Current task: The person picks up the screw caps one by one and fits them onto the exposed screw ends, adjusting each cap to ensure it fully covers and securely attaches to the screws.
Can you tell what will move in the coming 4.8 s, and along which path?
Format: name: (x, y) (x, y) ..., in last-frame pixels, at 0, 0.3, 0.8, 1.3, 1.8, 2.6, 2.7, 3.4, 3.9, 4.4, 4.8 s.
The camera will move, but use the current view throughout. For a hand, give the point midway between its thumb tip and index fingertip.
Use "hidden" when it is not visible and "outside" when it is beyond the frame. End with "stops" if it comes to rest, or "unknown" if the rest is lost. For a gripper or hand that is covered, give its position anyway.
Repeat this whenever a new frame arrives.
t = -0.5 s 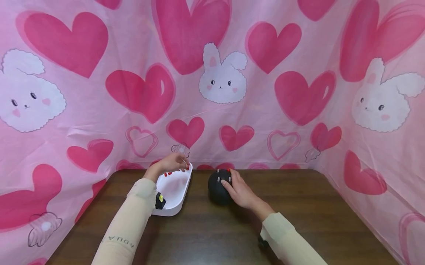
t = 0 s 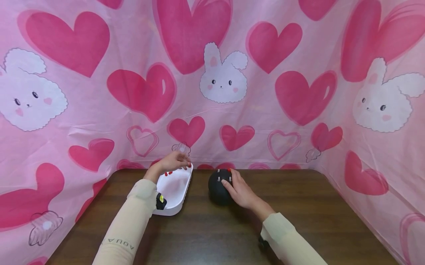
small red screw cap: (190, 166) (192, 164) (196, 163) (200, 161) (202, 162) (208, 163) (209, 163) (215, 166) (218, 167) (223, 168) (225, 170)
left hand: (189, 165) (191, 164) (195, 163) (199, 162) (202, 163) (209, 163) (209, 164) (216, 167) (219, 168) (224, 169) (226, 171)

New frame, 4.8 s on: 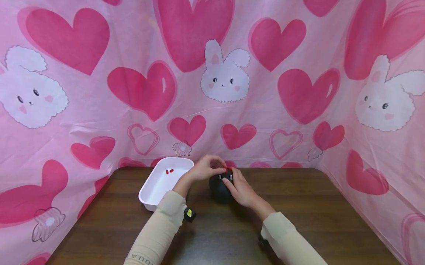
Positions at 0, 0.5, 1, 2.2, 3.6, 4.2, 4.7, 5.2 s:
left hand: (226, 170) (228, 171) (231, 172) (233, 176) (231, 176) (228, 175) (221, 175) (210, 175)

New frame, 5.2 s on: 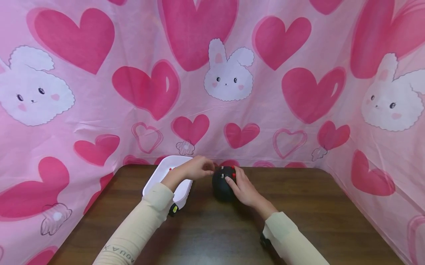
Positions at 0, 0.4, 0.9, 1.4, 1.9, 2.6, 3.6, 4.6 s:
left hand: (213, 174) (200, 170) (186, 166) (181, 163) (178, 165) (178, 169) (178, 172) (185, 177)

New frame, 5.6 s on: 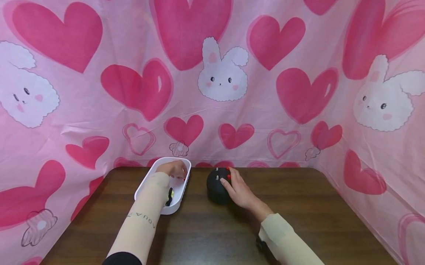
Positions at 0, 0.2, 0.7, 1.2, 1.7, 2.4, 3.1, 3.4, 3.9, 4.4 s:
small red screw cap: hidden hidden (183, 179) (184, 179) (185, 176) (187, 171) (193, 164) (197, 162) (202, 161) (206, 163)
left hand: (184, 180) (184, 181) (184, 182) (183, 182) (185, 177) (186, 169) (193, 164) (197, 162) (202, 163) (206, 164)

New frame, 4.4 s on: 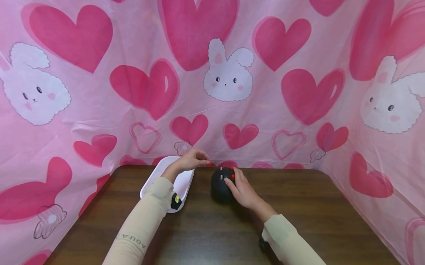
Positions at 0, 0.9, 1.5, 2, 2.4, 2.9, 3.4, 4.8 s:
small red screw cap: (210, 163) (218, 162) (220, 163) (221, 165) stops
left hand: (210, 164) (218, 163) (221, 164) (222, 165) (222, 166) (222, 167) (222, 168) (216, 169)

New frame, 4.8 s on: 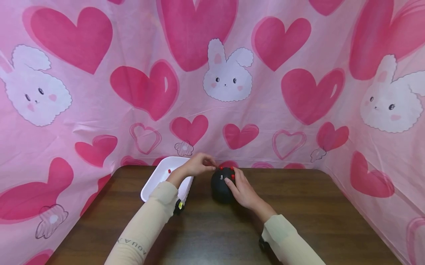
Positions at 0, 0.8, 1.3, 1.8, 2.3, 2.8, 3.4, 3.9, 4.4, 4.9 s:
left hand: (216, 169) (196, 167) (184, 167) (178, 168) (175, 170) (175, 167) (175, 168) (173, 172) stops

